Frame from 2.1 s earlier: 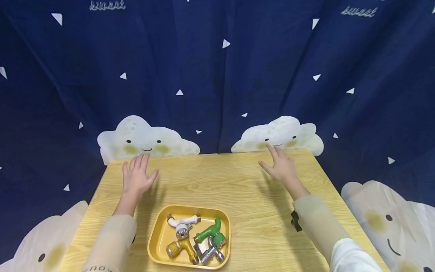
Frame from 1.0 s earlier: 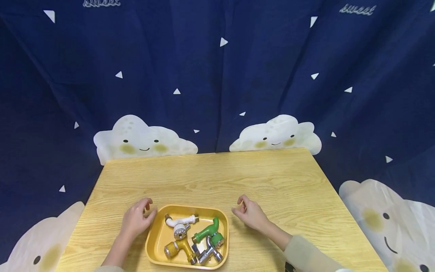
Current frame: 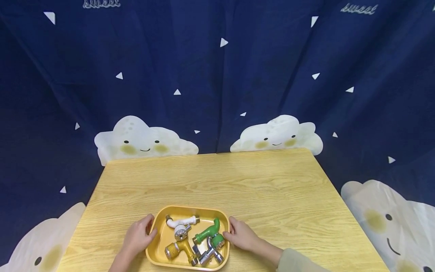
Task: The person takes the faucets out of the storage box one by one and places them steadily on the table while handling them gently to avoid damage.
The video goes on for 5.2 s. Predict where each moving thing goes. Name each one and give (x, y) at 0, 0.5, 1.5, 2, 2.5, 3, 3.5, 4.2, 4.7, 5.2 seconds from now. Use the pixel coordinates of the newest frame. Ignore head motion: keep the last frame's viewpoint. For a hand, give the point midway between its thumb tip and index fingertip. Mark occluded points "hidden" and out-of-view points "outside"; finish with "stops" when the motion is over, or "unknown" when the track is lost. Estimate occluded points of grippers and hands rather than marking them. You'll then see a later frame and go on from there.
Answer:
yellow plastic storage box: (188, 237) (188, 236) (185, 218) (184, 212) (184, 207) (184, 203) (184, 199) stops
chrome faucet: (208, 252) (209, 250) (205, 228) (204, 222) (204, 216) (203, 212) (203, 207) (203, 206) (194, 208) (194, 208)
green faucet: (211, 232) (211, 230) (205, 211) (203, 206) (203, 202) (203, 197) (202, 193) stops
white faucet: (181, 224) (181, 224) (176, 210) (176, 204) (176, 201) (176, 196) (176, 193) stops
yellow faucet: (182, 247) (182, 245) (180, 229) (179, 222) (179, 217) (178, 213) (179, 209) stops
left hand: (157, 228) (157, 227) (154, 214) (154, 208) (154, 203) (154, 200) (155, 196) (156, 194) (156, 190) (156, 190)
right hand: (226, 232) (227, 228) (221, 206) (219, 201) (218, 197) (219, 192) (218, 188) (218, 187) (214, 181) (201, 192)

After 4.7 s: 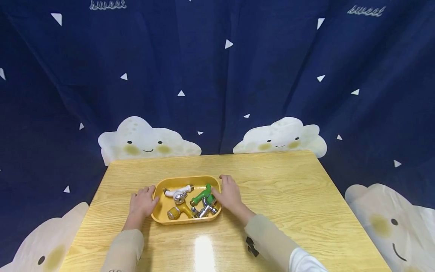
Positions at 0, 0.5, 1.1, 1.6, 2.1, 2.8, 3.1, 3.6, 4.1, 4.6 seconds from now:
chrome faucet: (206, 209) (206, 209) (206, 209) (206, 209) (194, 211) stops
right hand: (217, 183) (204, 193) (200, 203) (201, 205) (200, 205) (198, 209) stops

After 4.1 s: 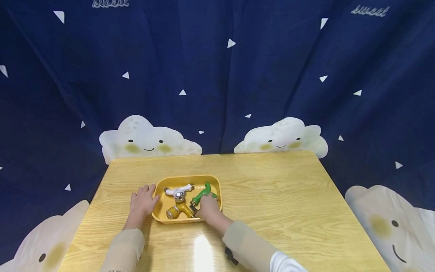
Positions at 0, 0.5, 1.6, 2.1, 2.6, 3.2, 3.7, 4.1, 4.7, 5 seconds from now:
chrome faucet: (195, 211) (195, 210) (197, 209) (206, 198) (209, 190) (225, 179) (236, 182) (237, 187) stops
right hand: (201, 210) (201, 210) (201, 209) (206, 196) (211, 185) (227, 175) (238, 179) (238, 185) stops

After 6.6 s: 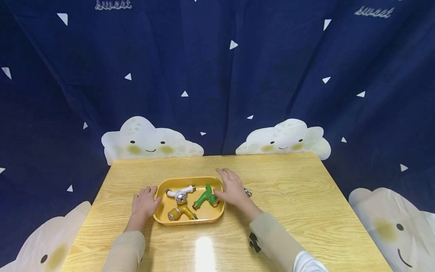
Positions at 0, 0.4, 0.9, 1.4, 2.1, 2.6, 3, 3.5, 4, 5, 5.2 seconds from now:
green faucet: (207, 196) (207, 196) (207, 196) (202, 199) (201, 200) (201, 199) (201, 197) (200, 193) (208, 184) (246, 174) (252, 176)
right hand: (217, 179) (206, 185) (199, 194) (198, 202) (198, 205) (198, 207) (197, 204) (196, 198) (205, 190) (241, 178) (248, 179)

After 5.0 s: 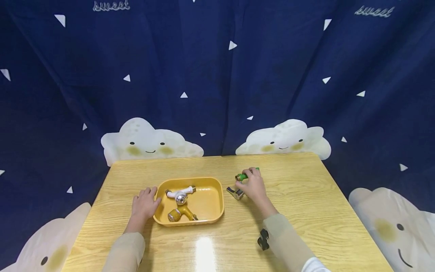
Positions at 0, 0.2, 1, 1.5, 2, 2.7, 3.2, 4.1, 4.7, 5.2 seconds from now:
green faucet: (246, 175) (252, 177) (268, 185) (270, 186) (269, 187) (273, 190) stops
right hand: (241, 178) (248, 179) (262, 184) (263, 186) (262, 187) (262, 183) (239, 171) (189, 186) (178, 193) (176, 196)

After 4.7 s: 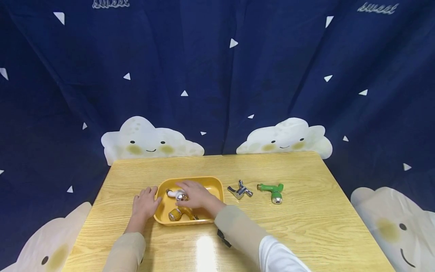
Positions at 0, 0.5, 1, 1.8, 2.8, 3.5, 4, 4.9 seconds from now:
white faucet: (179, 194) (179, 194) (177, 195) (177, 198) (180, 200) (183, 198) (189, 193) (213, 184)
right hand: (178, 192) (176, 195) (176, 198) (176, 198) (180, 202) (184, 201) (188, 197) (211, 188)

